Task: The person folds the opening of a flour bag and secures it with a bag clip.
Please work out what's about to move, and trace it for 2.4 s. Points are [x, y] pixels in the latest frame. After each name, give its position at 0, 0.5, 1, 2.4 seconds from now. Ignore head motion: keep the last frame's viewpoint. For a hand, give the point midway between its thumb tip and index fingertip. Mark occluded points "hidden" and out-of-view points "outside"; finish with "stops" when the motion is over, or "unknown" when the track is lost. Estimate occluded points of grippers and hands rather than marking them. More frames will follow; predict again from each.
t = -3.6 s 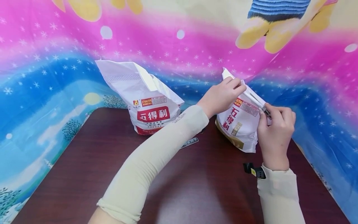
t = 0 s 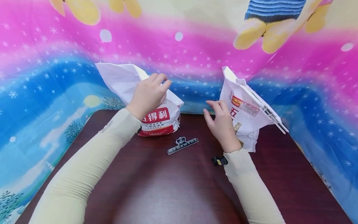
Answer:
right hand: [206, 106] [195, 103] [187, 102] [168, 99]

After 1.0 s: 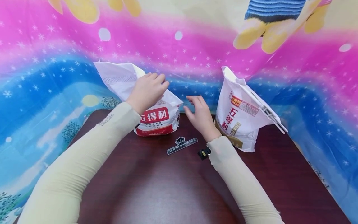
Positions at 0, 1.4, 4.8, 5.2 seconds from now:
right hand: [187, 102] [168, 99] [175, 103] [175, 103]

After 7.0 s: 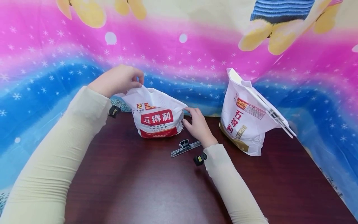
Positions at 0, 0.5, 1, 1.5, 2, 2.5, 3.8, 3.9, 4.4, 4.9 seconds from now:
piano-key patterned bag clip: [186, 148] [186, 148] [186, 148] [179, 149] stops
right hand: [185, 115] [181, 131] [183, 140] [182, 144] [183, 144] [184, 144] [183, 145] [183, 146] [184, 148] [184, 149]

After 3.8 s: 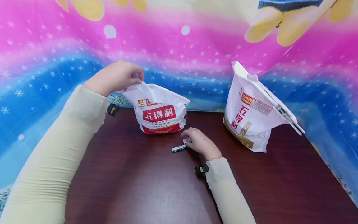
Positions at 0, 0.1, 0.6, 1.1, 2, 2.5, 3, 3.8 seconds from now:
piano-key patterned bag clip: [181, 147] [180, 147] [181, 149] [182, 149] [182, 147] [183, 144] [182, 138] [181, 131]
right hand: [185, 142] [186, 143] [186, 145] [187, 146] [188, 144] [188, 142] [188, 137] [188, 130]

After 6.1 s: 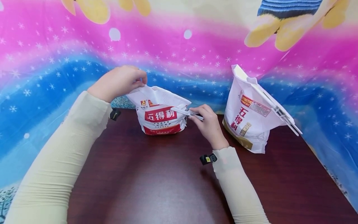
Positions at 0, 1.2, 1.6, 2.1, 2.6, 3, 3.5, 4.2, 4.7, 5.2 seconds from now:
piano-key patterned bag clip: [186, 113] [187, 106] [186, 103] [186, 96] [183, 95] [180, 96] [179, 96] [174, 97] stops
right hand: [191, 113] [194, 107] [192, 103] [193, 97] [191, 95] [187, 95] [185, 95] [180, 95] [178, 95] [177, 95]

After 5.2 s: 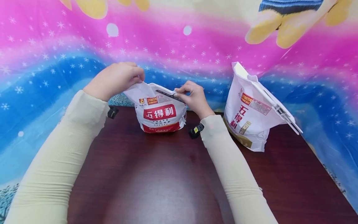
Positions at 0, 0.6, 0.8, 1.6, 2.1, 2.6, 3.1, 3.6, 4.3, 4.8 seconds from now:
left hand: [142, 82] [143, 82] [143, 82] [143, 84] [143, 85] [143, 84] [143, 83] [144, 83] [137, 91] [127, 104]
right hand: [176, 93] [176, 94] [176, 94] [177, 94] [177, 94] [177, 95] [178, 96] [184, 103] [209, 118] [232, 126]

